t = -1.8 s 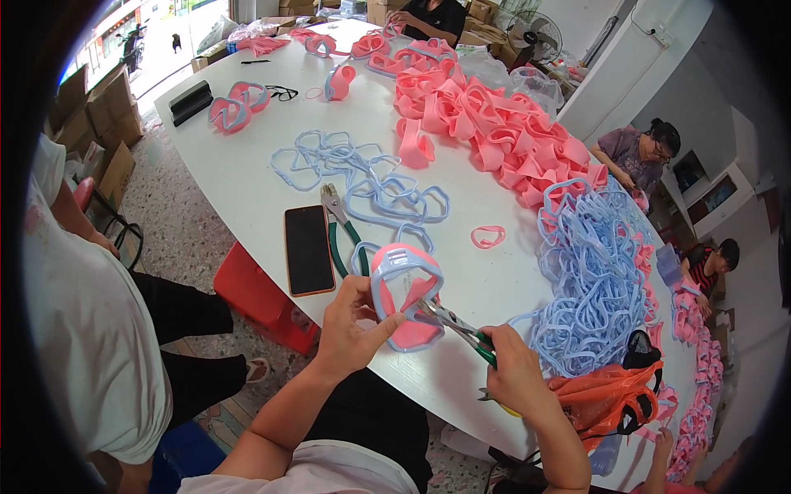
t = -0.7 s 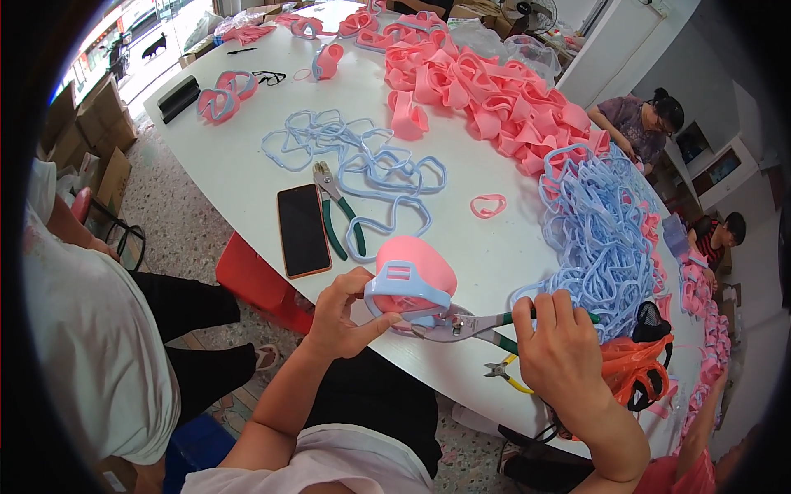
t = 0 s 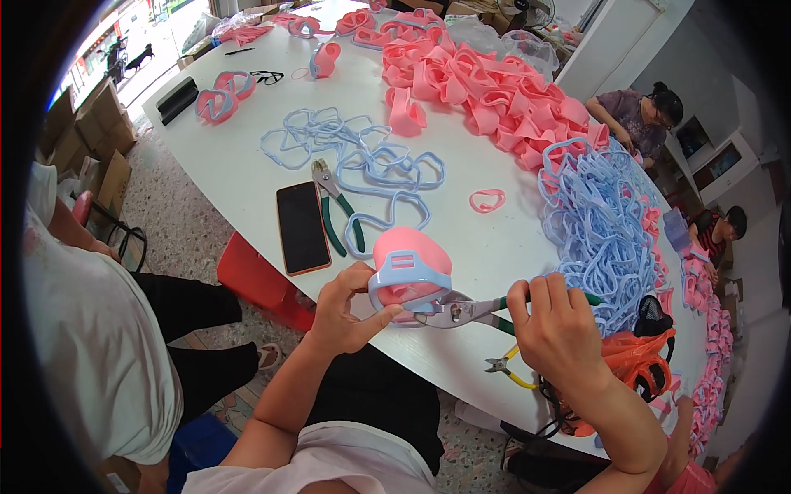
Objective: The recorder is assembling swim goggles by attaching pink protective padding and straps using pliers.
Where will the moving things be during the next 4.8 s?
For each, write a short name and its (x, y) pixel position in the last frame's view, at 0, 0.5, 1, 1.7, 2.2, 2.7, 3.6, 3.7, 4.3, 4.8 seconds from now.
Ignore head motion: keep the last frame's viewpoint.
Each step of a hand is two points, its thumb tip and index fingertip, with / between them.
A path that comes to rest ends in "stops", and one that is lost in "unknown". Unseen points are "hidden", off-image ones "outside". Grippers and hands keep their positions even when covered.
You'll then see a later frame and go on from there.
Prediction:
assembled pink and blue goggles: (410, 274) (404, 275) (383, 257) (384, 252) (386, 233) (392, 232) (454, 295) (456, 298) (453, 309) (460, 263)
green-handled shiny pliers: (480, 310) (490, 306) (502, 298) (508, 303) (468, 310) (469, 310) (479, 291) stops
left hand: (398, 311)/(380, 282) (392, 307)/(374, 278) (375, 265)/(347, 242) (372, 257)/(346, 241) (380, 248)/(348, 233) (386, 247)/(352, 230) (440, 281)/(438, 259) (440, 283)/(438, 260) (445, 298)/(461, 272) (455, 299)/(452, 284)
right hand: (534, 308)/(532, 287) (534, 308)/(532, 281) (547, 338)/(532, 298) (537, 339)/(532, 305) (479, 359)/(471, 327) (489, 351)/(487, 331) (472, 295)/(472, 282) (475, 300)/(473, 283) (493, 306)/(486, 288) (488, 299)/(498, 281)

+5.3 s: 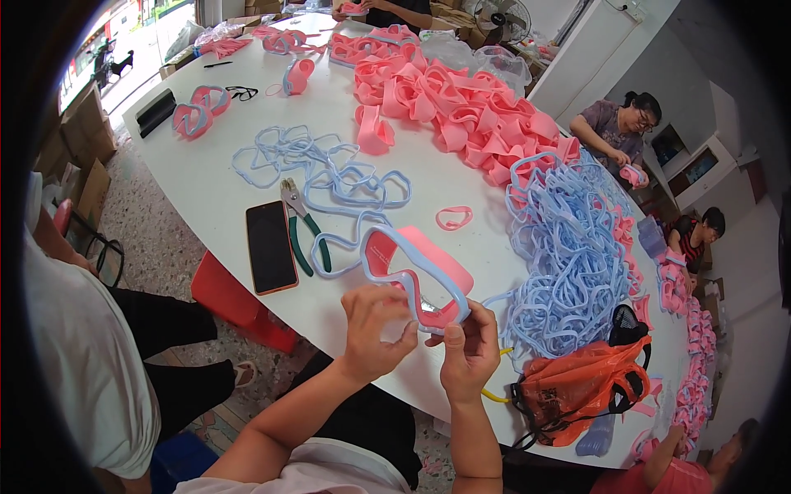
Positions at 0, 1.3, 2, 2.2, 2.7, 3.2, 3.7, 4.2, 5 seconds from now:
assembled pink and blue goggles: (417, 278) (416, 283) (431, 304) (441, 319) (448, 341) (454, 350) (457, 352) (376, 299) (382, 309)
green-handled shiny pliers: (433, 308) (433, 308) (433, 308) (433, 308) (433, 308) (433, 308) (433, 308) (433, 308) (460, 330)
left hand: (414, 325)/(412, 318) (410, 328)/(409, 329) (402, 307)/(377, 261) (416, 340)/(402, 314) (420, 349)/(396, 329) (438, 381)/(418, 364) (438, 377)/(408, 341) (339, 325)/(317, 293) (379, 333)/(346, 309)
right hand: (447, 323)/(462, 300) (443, 335)/(461, 310) (482, 349)/(490, 320) (514, 335)/(496, 316) (518, 341)/(509, 352) (520, 318)/(502, 338) (522, 363)/(506, 362) (450, 345)/(466, 303) (503, 337)/(499, 302)

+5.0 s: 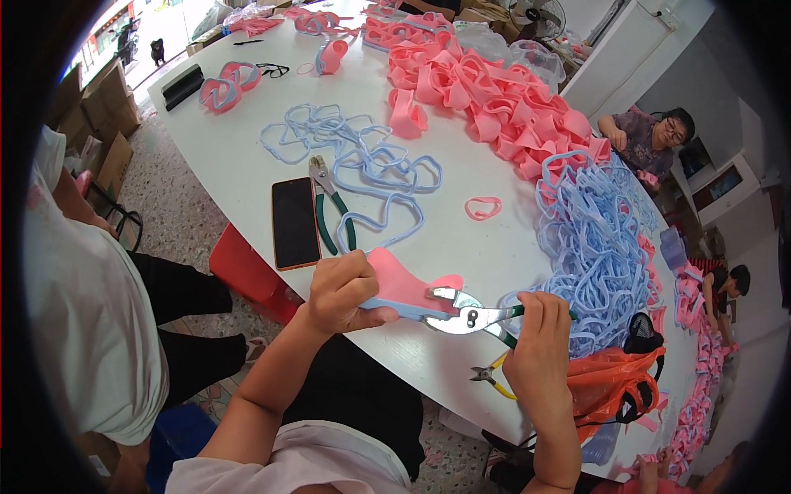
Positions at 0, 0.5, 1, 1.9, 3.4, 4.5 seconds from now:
assembled pink and blue goggles: (408, 293) (416, 303) (426, 293) (407, 284) hidden hidden
green-handled shiny pliers: (492, 319) (489, 333) (517, 311) (466, 292) hidden (453, 290)
light blue goggle frame: (379, 224) (379, 224) (379, 224) (379, 224) (389, 230) (416, 262)
left hand: (403, 317)/(371, 290) (423, 328)/(385, 308) (427, 319)/(392, 302) (349, 243)/(342, 265) (355, 223)/(354, 211) (388, 247)/(400, 254)
right hand: (524, 332)/(525, 296) (530, 331)/(529, 320) (550, 310)/(553, 291) (471, 299)/(489, 291) (418, 245)/(426, 226) (526, 149)/(534, 138)

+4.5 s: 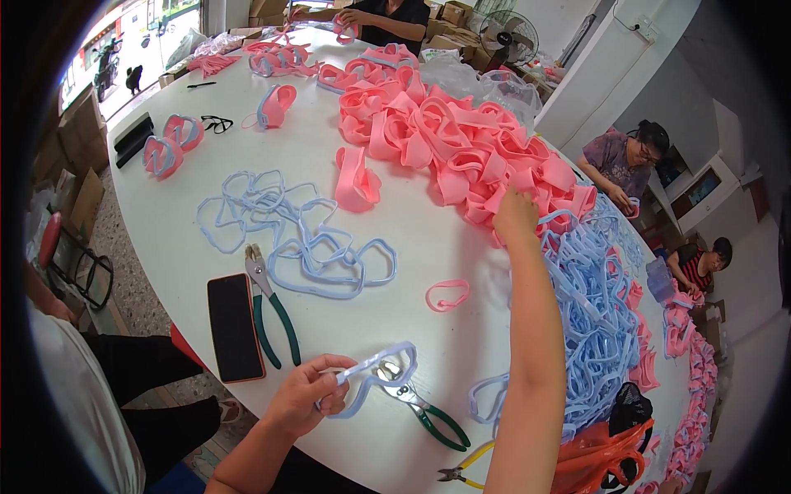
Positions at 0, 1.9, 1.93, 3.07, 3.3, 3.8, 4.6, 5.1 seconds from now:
light blue goggle frame: (371, 377) (373, 463) (368, 465) outside outside (351, 488) (334, 464) (342, 449)
pink goggle padding: hidden (379, 425) (377, 425) outside outside (356, 473) (346, 452) (349, 441)
left hand: (335, 367)/(352, 369) (341, 396)/(340, 376) (342, 394)/(342, 377) outside/(318, 473) (315, 491)/(326, 464) (311, 466)/(312, 454) (289, 434)/(291, 420) (293, 417)/(299, 403)
right hand: (503, 207)/(513, 192) (430, 421)/(430, 412) (419, 430)/(419, 419) outside/(381, 481) outside/(398, 468) (408, 456)/(404, 447) (415, 464)/(367, 411) (345, 477)/(355, 414)

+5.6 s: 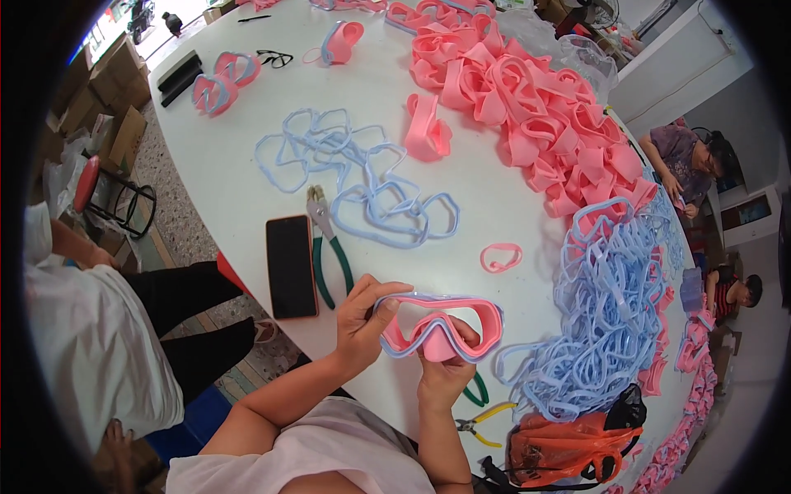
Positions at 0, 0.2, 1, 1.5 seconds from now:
light blue goggle frame: (439, 326) (459, 303) (574, 319) (635, 317)
pink goggle padding: (439, 330) (459, 304) (574, 324) (636, 324)
left hand: (397, 300)/(407, 286) (417, 282)/(426, 265) (508, 263)/(525, 235) (571, 223)/(593, 188)
right hand: (414, 338)/(445, 318) (432, 314)/(457, 299) (512, 341)/(559, 291) (624, 443)/(609, 287)

